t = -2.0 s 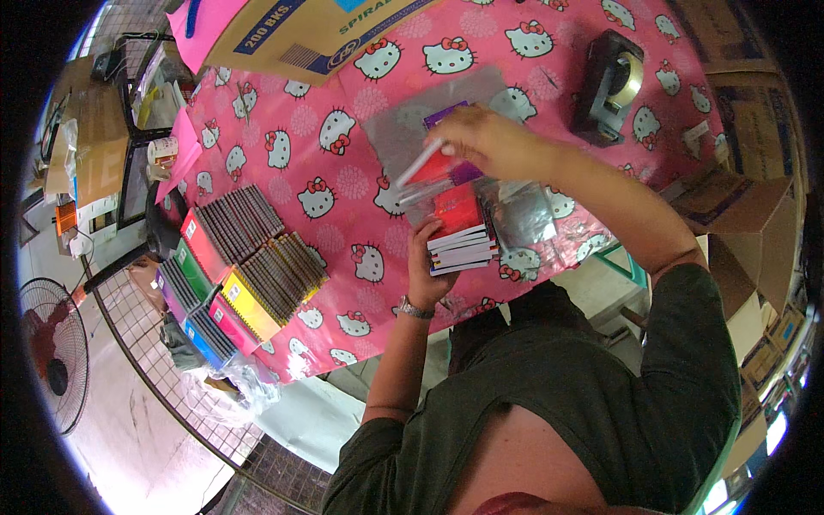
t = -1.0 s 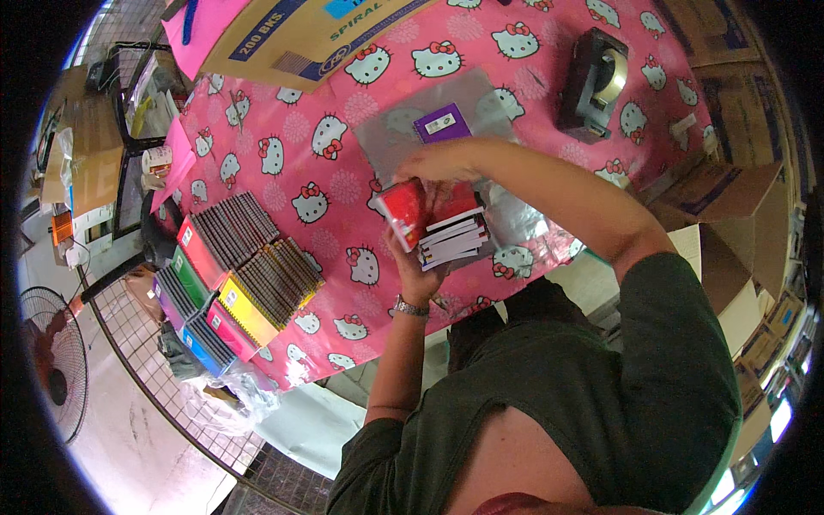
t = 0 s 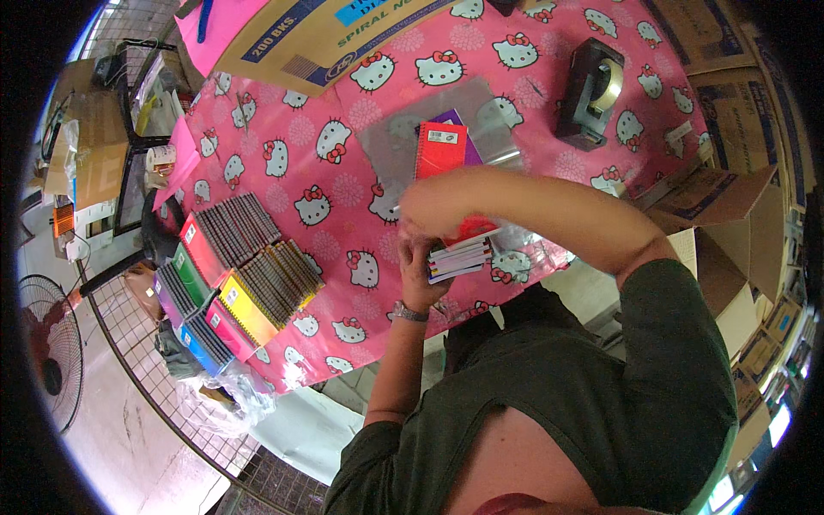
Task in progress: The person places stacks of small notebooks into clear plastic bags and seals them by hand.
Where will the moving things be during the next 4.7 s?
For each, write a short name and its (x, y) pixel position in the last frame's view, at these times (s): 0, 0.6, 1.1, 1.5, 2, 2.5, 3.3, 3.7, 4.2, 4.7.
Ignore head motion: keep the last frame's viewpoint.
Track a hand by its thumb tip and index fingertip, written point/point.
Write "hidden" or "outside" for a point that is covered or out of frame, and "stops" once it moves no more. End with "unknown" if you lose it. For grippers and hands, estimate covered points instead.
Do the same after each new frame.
stack of small spiral notebooks: (460, 252) (456, 253) (458, 253) (449, 250) (447, 239) (440, 247) (432, 240) (437, 208) (448, 172) (452, 171)
red spiral notebook: (440, 149) (454, 182) (460, 209) hidden hidden hidden hidden hidden hidden hidden
purple spiral notebook: (458, 133) (428, 144) (439, 146) (427, 187) (435, 198) (431, 213) (417, 206) hidden hidden hidden
clear plastic bag: (470, 178) (470, 178) (470, 178) (470, 178) (470, 178) (470, 178) (470, 178) (470, 178) (453, 201) (466, 201)
left hand: (453, 263)/(435, 234) (458, 266)/(427, 232) (461, 267)/(442, 234) (459, 265)/(404, 225) (456, 262)/(378, 218) (450, 276)/(407, 225) (447, 251)/(414, 219) (425, 244)/(394, 221) (450, 257)/(450, 252) (446, 251)/(447, 241)
right hand: (427, 223)/(424, 212) (467, 171)/(450, 164) (443, 143)/(441, 122) (436, 204)/(424, 182) (469, 247)/(456, 190) (466, 257)/(441, 203) (449, 266)/(431, 198) (442, 215)/(464, 172) (467, 146)/(486, 161) (496, 237)/(498, 225)

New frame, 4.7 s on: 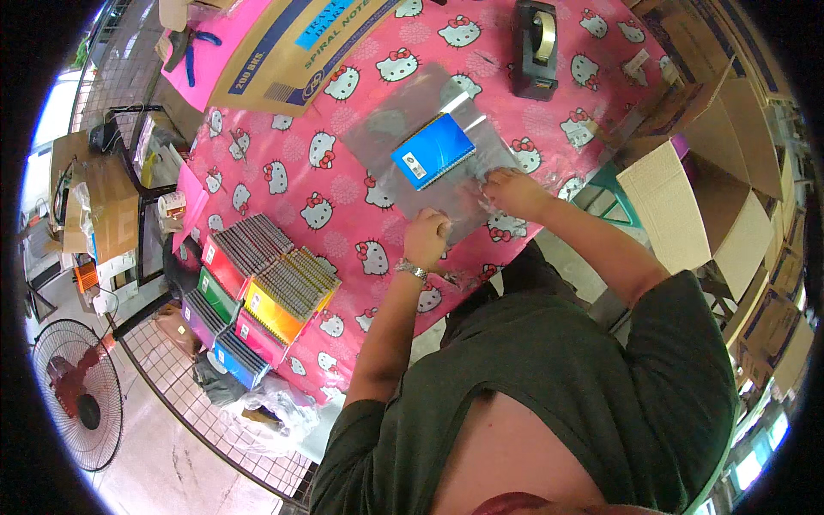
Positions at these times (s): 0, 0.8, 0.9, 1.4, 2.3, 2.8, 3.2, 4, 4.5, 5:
clear plastic bag: (444, 167) (446, 160) (446, 158) (438, 154) (438, 156) (430, 158) (432, 154) (436, 143) (432, 148) (425, 158)
left hand: (446, 226)/(444, 216) (472, 197)/(450, 171) (477, 195)/(453, 168) (475, 193)/(452, 163) (471, 195)/(454, 164) (405, 154)/(399, 130) (426, 168)/(414, 143) (418, 162)/(415, 153) (435, 181)/(420, 153) (440, 183)/(427, 161)
right hand: (487, 201)/(488, 190) (469, 118)/(467, 114) (460, 113)/(458, 112) (406, 103)/(403, 94) (413, 104)/(407, 101) (438, 148)/(425, 136) (439, 143)/(432, 132) (506, 105)/(515, 93) (511, 111)/(508, 113) (436, 161)/(434, 146)

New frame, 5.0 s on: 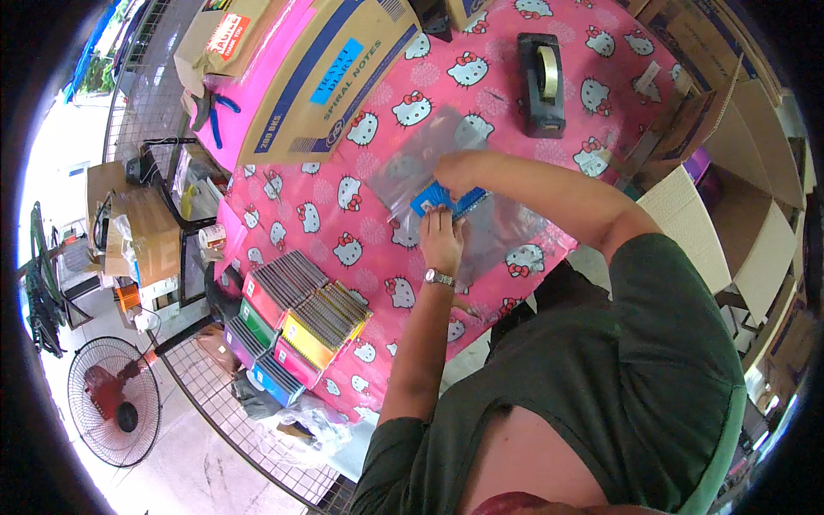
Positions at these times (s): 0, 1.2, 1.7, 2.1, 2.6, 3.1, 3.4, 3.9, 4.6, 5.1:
stack of small spiral notebooks: (445, 198) (464, 209) (466, 213) (467, 217) (460, 207) (460, 206) (462, 207) (465, 207) (452, 244) (449, 249)
clear plastic bag: (445, 198) (464, 207) (464, 209) (466, 214) (460, 207) (460, 206) (462, 207) (465, 207) (452, 244) (449, 246)
left hand: (461, 221)/(448, 201) (400, 228)/(425, 200) (447, 207)/(449, 193) (448, 233)/(455, 210) (451, 213)/(442, 208) (447, 211)/(439, 193) (446, 205)/(445, 194) (442, 202)/(437, 187) (451, 258)/(434, 228) (421, 248)/(429, 225)
right hand: (457, 199)/(455, 184) (508, 214)/(499, 168) (474, 203)/(461, 184) (489, 222)/(480, 208) (474, 184)/(482, 178) (554, 131)/(552, 140) (484, 156)/(483, 159) (468, 191)/(469, 164) (474, 241)/(458, 204) (460, 241)/(444, 223)

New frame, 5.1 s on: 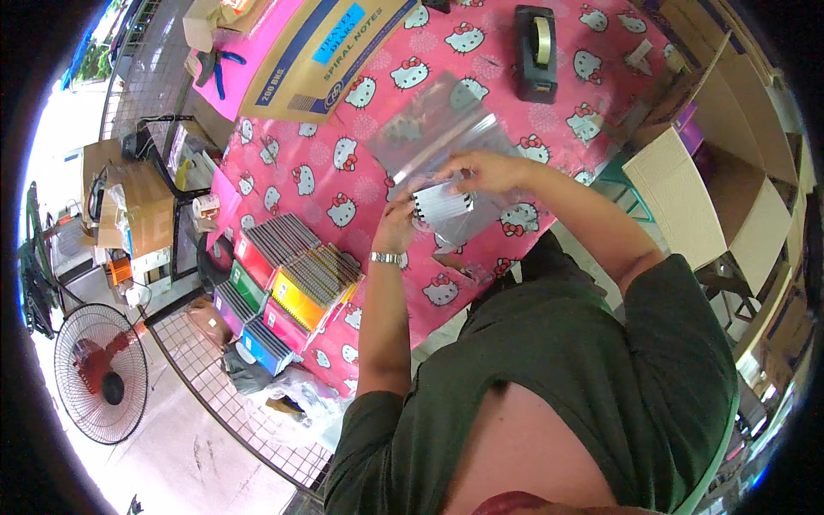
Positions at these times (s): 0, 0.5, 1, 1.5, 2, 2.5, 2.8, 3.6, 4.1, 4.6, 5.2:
stack of small spiral notebooks: (443, 203) (441, 207) (441, 218) (446, 197) (446, 197) (450, 194) (458, 183) (687, 125) (696, 138) hidden hidden
clear plastic bag: (443, 201) (438, 203) (439, 215) (446, 197) (446, 197) (450, 194) (458, 183) (687, 125) (696, 138) hidden hidden
left hand: (415, 202)/(423, 181) (430, 198)/(429, 182) (433, 221)/(429, 206) (430, 210)/(422, 200) (424, 196)/(423, 187) (423, 191)/(418, 177) (431, 179)/(437, 171) (495, 190)/(497, 178) (413, 240)/(417, 234) (227, 340)/(225, 337) (241, 302)/(225, 307)
right hand: (454, 194)/(438, 178) (450, 194)/(445, 185) (450, 213)/(454, 203) (546, 81)/(547, 83) (512, 125)/(510, 124) (452, 183)/(449, 170) (480, 202)/(474, 161) (695, 118)/(703, 138) (706, 143)/(717, 141) (337, 233)/(320, 225) (240, 254)/(241, 240)

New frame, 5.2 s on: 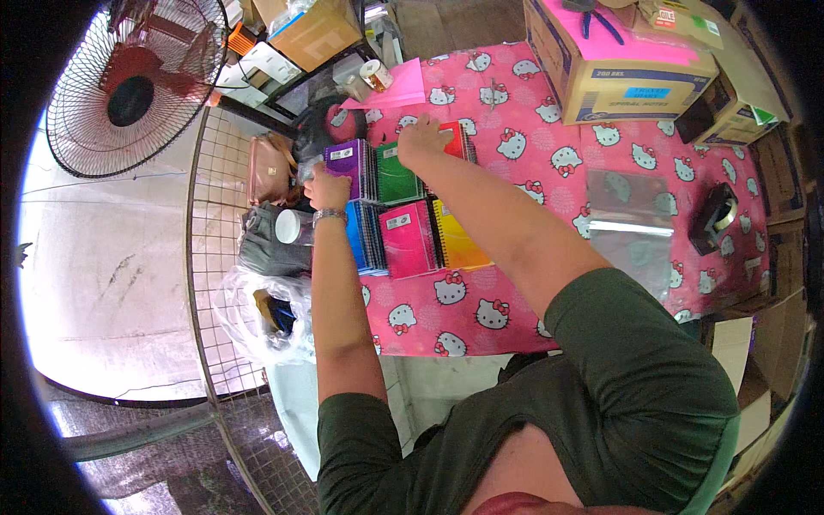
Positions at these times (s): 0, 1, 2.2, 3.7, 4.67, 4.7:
stack of small spiral notebooks: hidden (427, 287) (404, 335) (610, 268) (625, 232) (625, 232)
clear plastic bag: (630, 234) (630, 234) (630, 234) (630, 234) (616, 249) (615, 250)
left hand: (346, 179)/(320, 167) (416, 294)/(417, 277) (389, 351)/(396, 329) (614, 287)/(607, 247) (590, 292)/(595, 282) (589, 291)/(595, 283)
right hand: (407, 138)/(414, 129) (449, 214)/(461, 170) (348, 281)/(331, 259) (610, 286)/(620, 247) (644, 221)/(640, 237) (643, 220)/(639, 237)

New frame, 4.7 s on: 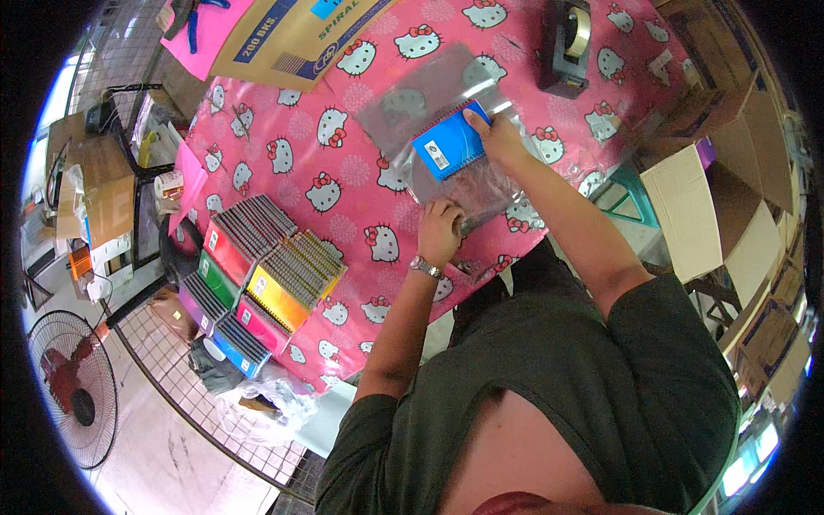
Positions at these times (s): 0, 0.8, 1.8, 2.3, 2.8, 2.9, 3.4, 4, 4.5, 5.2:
stack of small spiral notebooks: (453, 142) (458, 139) (455, 143) (459, 141) (457, 142) (458, 143) (454, 137) (443, 146) (455, 133) (438, 129)
clear plastic bag: (461, 161) (463, 154) (467, 150) (465, 148) (459, 144) (458, 145) (455, 144) (443, 142) (457, 136) (443, 134)
left hand: (459, 223)/(460, 211) (455, 221)/(450, 210) (499, 193)/(478, 161) (499, 187)/(472, 158) (496, 186)/(473, 154) (495, 185)/(473, 154) (481, 177)/(471, 154) (393, 164)/(381, 143) (443, 146)/(433, 121) (436, 147)/(429, 144)
right hand: (466, 113)/(485, 123) (518, 204)/(520, 184) (494, 111)/(489, 100) (464, 81)/(472, 87) (426, 88)/(427, 80) (423, 89)/(421, 82) (434, 96)/(428, 94) (455, 143)/(445, 132) (524, 102)/(525, 87) (499, 129)/(510, 102)

